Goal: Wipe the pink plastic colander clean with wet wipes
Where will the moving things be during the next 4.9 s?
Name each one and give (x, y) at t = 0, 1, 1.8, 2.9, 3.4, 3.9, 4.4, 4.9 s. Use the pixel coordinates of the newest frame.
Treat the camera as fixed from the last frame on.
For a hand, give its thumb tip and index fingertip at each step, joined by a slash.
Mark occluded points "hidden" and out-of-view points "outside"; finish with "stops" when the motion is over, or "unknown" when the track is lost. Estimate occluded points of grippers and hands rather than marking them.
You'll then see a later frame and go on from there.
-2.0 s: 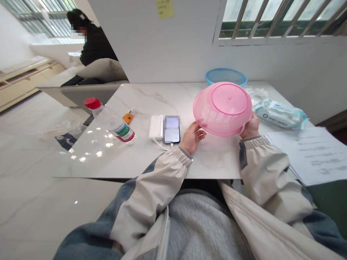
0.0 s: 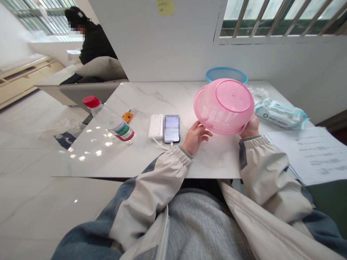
left hand: (208, 127)/(207, 124) (212, 129)/(212, 126) (205, 125)/(203, 121) (210, 128)/(205, 122) (212, 131)/(206, 124) (213, 132)/(207, 124) (213, 132)/(207, 125) (200, 120)/(201, 122)
right hand: (246, 108)/(244, 103) (247, 107)/(243, 104) (248, 107)/(246, 105) (247, 107)/(243, 104) (247, 106)/(248, 104) (244, 105)/(242, 103) (242, 108)/(235, 104) (245, 108)/(247, 106)

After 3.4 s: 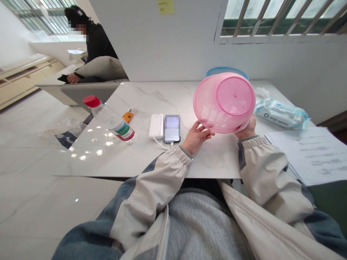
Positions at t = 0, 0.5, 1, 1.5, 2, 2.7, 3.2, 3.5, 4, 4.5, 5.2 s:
left hand: (213, 131)/(206, 124) (214, 131)/(207, 124) (213, 132)/(207, 125) (200, 120)/(202, 122) (216, 130)/(214, 130) (202, 120)/(201, 124) (202, 120)/(203, 129) (202, 120)/(204, 130) (203, 121)/(204, 130) (202, 122)/(203, 130) (210, 126)/(195, 112)
right hand: (248, 106)/(249, 103) (245, 104)/(242, 103) (243, 107)/(236, 104) (246, 107)/(248, 105) (245, 109)/(241, 102) (246, 111)/(243, 104) stops

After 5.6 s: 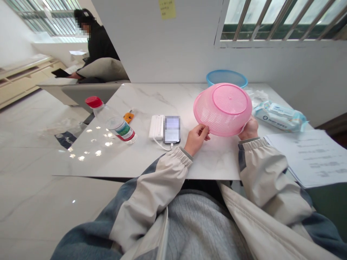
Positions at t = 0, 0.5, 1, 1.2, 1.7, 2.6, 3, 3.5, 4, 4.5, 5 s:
left hand: (210, 126)/(208, 132) (215, 130)/(211, 136) (216, 131)/(214, 138) (217, 133)/(215, 138) (218, 135)/(215, 140) (221, 142)/(224, 139) (217, 135)/(218, 138) (218, 135)/(218, 141) (218, 145)/(220, 141) stops
right hand: (246, 112)/(247, 104) (246, 112)/(248, 103) (246, 111)/(246, 103) (246, 111)/(247, 102) (246, 111)/(246, 103) (242, 111)/(240, 104) (244, 111)/(243, 104) (244, 111)/(243, 103) (244, 113)/(241, 105) (243, 112)/(242, 104) (241, 113)/(238, 106)

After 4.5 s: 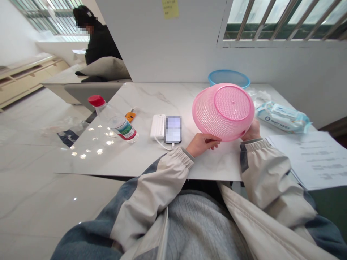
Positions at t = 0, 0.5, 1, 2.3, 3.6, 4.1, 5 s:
pink plastic colander: (223, 113) (221, 112) (222, 111) (229, 108) (222, 114) (219, 112) (222, 111)
left hand: (220, 143)/(222, 141) (219, 144)/(223, 141) (219, 143)/(222, 140) (211, 131)/(213, 128) (210, 134)/(213, 138) (210, 134)/(214, 138) (207, 127)/(203, 117)

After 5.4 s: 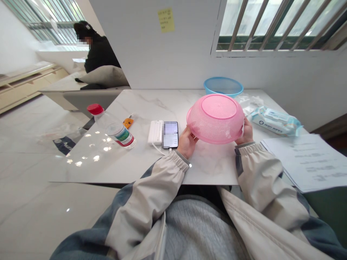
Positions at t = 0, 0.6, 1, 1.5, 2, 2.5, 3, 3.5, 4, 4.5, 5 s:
pink plastic colander: (216, 118) (218, 116) (216, 115) (216, 114) (214, 108) (215, 105) (209, 108) (208, 107) (207, 106) (211, 118) (214, 131)
white wet wipe: (243, 129) (243, 130) (241, 128) (239, 124) (222, 128) (212, 132) (210, 122) (210, 123) (202, 128) (196, 136) (189, 137)
left hand: (189, 123)/(196, 125) (202, 129)/(202, 130) (213, 139)/(211, 138) (203, 127)/(204, 131) (216, 142)/(215, 139) (213, 139)/(208, 132) (201, 129)/(198, 125) (190, 124)/(197, 123) (190, 126)/(195, 124) (188, 125)/(192, 123) (186, 124)/(191, 126)
right hand: (241, 114)/(241, 112) (240, 116)/(241, 113) (239, 117)/(236, 111) (243, 112)/(241, 107) (231, 116)/(228, 112) (220, 130)/(216, 123) (226, 121)/(220, 114) (224, 121)/(221, 116) (223, 123)/(221, 117) (234, 115)/(236, 110) (233, 118)/(232, 116)

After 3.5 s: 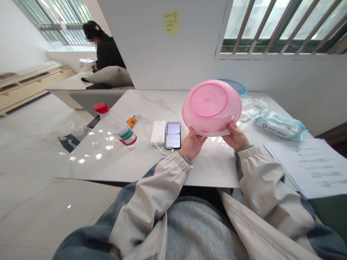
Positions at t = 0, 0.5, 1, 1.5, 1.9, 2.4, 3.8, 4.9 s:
pink plastic colander: (211, 108) (210, 108) (213, 120) (217, 133) (226, 155) (219, 130) (221, 137) (221, 132)
white wet wipe: (213, 124) (204, 129) (198, 137) (191, 138) (192, 137) (194, 137) (194, 139) (197, 139)
left hand: (193, 125)/(200, 124) (193, 127)/(198, 125) (190, 126)/(195, 124) (189, 125)/(193, 127) (202, 128)/(207, 133) (193, 123)/(200, 123) (194, 125)/(202, 125) (195, 124)/(203, 124)
right hand: (227, 123)/(224, 118) (226, 125)/(224, 119) (237, 118)/(239, 112) (236, 120)/(235, 118) (233, 128)/(230, 125) (239, 120)/(241, 122) stops

